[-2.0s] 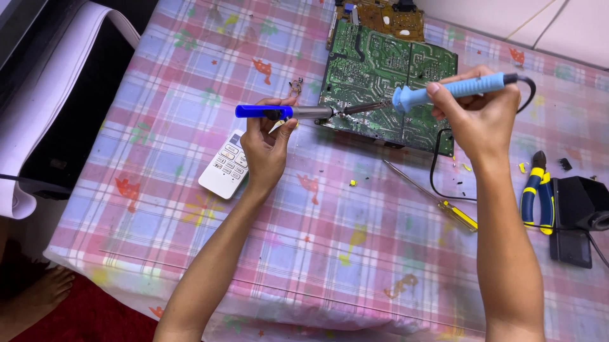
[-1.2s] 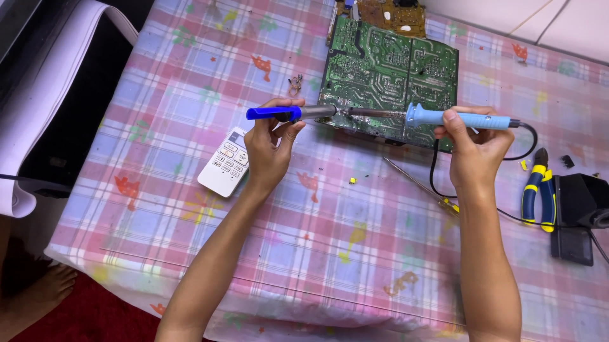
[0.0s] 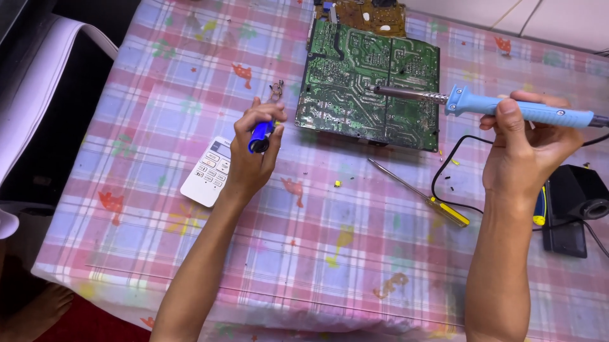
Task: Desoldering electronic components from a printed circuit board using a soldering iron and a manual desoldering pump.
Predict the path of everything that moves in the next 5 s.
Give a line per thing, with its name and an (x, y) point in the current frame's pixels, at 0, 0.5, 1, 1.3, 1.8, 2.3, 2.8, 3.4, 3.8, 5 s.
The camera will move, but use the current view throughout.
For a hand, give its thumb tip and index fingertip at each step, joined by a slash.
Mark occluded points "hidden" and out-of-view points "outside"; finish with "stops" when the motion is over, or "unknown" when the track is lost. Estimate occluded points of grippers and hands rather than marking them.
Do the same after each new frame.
light blue soldering iron: (479, 104) (413, 114) (406, 115) (405, 115) (408, 114) (408, 113) (407, 116) (405, 117) (395, 107) (355, 64)
blue and silver desoldering pump: (262, 135) (265, 165) (256, 171) (255, 160) (243, 142) (253, 137) (236, 133) (252, 125) (247, 120) (244, 124)
left hand: (280, 128)/(269, 119) (277, 188)/(270, 166) (268, 179)/(249, 166) (254, 158)/(230, 169) (260, 138)/(247, 123) (275, 135)/(260, 129) (258, 128)/(238, 119) (270, 131)/(248, 114) (262, 122)/(245, 111) (258, 124)/(240, 113)
right hand: (503, 101)/(515, 100) (428, 108)/(436, 108) (420, 109)/(427, 109) (418, 110)/(425, 109) (423, 108)/(428, 107) (425, 106)/(428, 111) (424, 107)/(427, 113) (422, 109)/(426, 112) (404, 99)/(414, 102) (350, 73)/(362, 51)

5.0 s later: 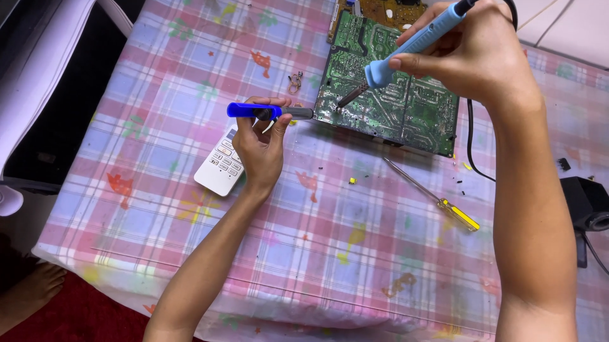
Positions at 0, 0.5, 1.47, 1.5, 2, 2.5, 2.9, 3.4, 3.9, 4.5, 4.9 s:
light blue soldering iron: (396, 60) (394, 55) (388, 54) (387, 54) (387, 57) (388, 55) (388, 53) (390, 53) (392, 58) (390, 50) (384, 54)
right hand: (391, 68)/(404, 47) (387, 60)/(403, 46) (379, 56)/(405, 47) (379, 56)/(403, 46) (378, 63)/(392, 47) (381, 56)/(397, 49) (379, 57)/(393, 44) (379, 57)/(396, 50) (386, 65)/(395, 57) (383, 49)/(397, 48) (372, 55)/(395, 53)

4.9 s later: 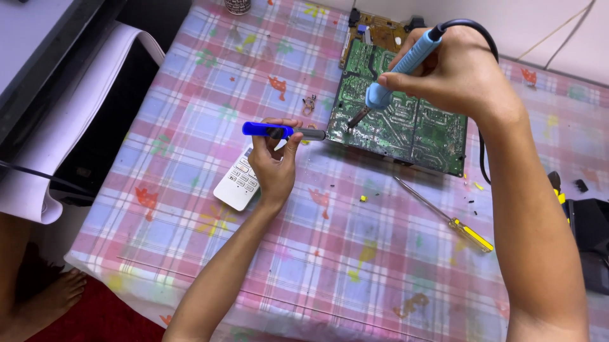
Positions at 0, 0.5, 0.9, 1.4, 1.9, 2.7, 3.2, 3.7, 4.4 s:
light blue soldering iron: (391, 81) (411, 83) (409, 104) (391, 84) (392, 80) (420, 138) (426, 151) (453, 143) (542, 130)
blue and silver desoldering pump: (285, 132) (292, 132) (290, 139) (298, 143) (298, 138) (294, 136) (291, 136) stops
left hand: (299, 133)/(283, 122) (308, 136)/(294, 125) (305, 143)/(289, 132) (313, 148)/(296, 136) (312, 144)/(298, 130) (308, 143)/(291, 130) (304, 139)/(289, 125) (296, 132)/(283, 123) (299, 137)/(283, 124)
right hand: (381, 82)/(401, 80) (406, 80)/(419, 73) (402, 106)/(417, 100) (382, 86)/(405, 88) (384, 76)/(424, 90) (422, 139)/(431, 133) (431, 156)/(439, 149) (458, 145)/(469, 138) (560, 128)/(571, 130)

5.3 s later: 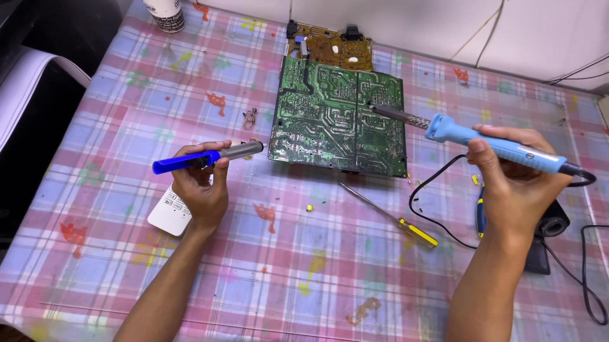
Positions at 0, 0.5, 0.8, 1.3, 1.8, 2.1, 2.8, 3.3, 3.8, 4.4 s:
light blue soldering iron: (462, 135) (411, 148) (414, 147) (397, 150) (388, 142) (391, 138) (390, 139) (387, 137) (368, 148) (365, 148)
right hand: (473, 135)/(484, 133) (411, 152)/(422, 143) (412, 148)/(423, 142) (391, 151)/(398, 144) (389, 140)/(397, 134) (392, 137)/(400, 130) (393, 142)/(399, 134) (394, 139)/(400, 134) (373, 149)/(380, 143) (369, 149)/(376, 143)

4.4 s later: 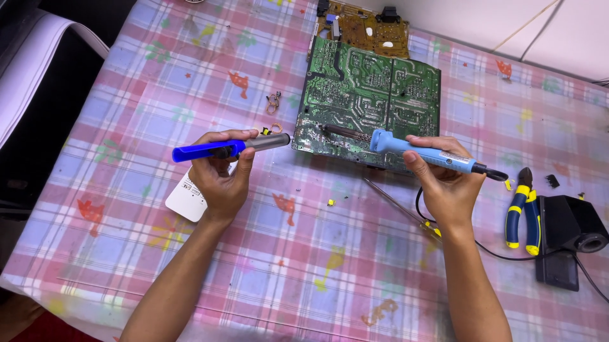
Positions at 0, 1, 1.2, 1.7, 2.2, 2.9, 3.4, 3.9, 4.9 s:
light blue soldering iron: (401, 146) (370, 189) (372, 190) (378, 186) (387, 181) (387, 181) (387, 179) (385, 178) (387, 174)
blue and silver desoldering pump: (235, 147) (238, 142) (237, 145) (238, 145) (259, 124) (248, 126) (253, 127) (258, 129) (261, 133)
left hand: (252, 147)/(227, 138) (254, 145)/(232, 135) (254, 148)/(231, 138) (252, 147)/(230, 137) (272, 124)/(249, 116) (258, 125)/(237, 115) (264, 128)/(245, 116) (268, 131)/(250, 121) (273, 134)/(255, 125)
right hand: (406, 148)/(413, 142) (376, 207)/(373, 204) (375, 208)/(376, 201) (384, 201)/(387, 193) (399, 192)/(400, 180) (395, 193)/(399, 184) (396, 192)/(403, 181) (397, 190)/(402, 178) (402, 185)/(405, 176)

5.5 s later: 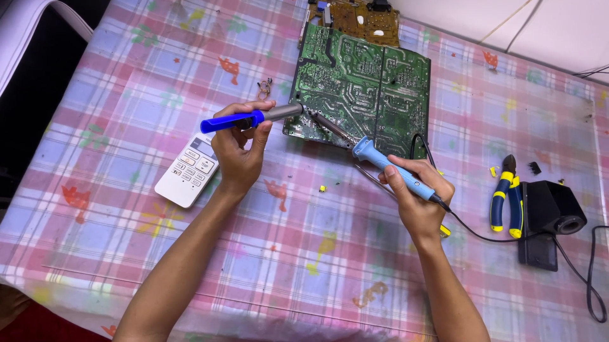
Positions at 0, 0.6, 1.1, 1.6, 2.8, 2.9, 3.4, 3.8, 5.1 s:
light blue soldering iron: (376, 158) (379, 156) (373, 159) (375, 158) (381, 157) (380, 157) (368, 167) stops
right hand: (389, 165)/(393, 157) (391, 164)/(393, 156) (385, 168)/(388, 159) (389, 165)/(390, 159) (393, 167)/(396, 159) (391, 168)/(394, 160) (377, 183)/(374, 178) stops

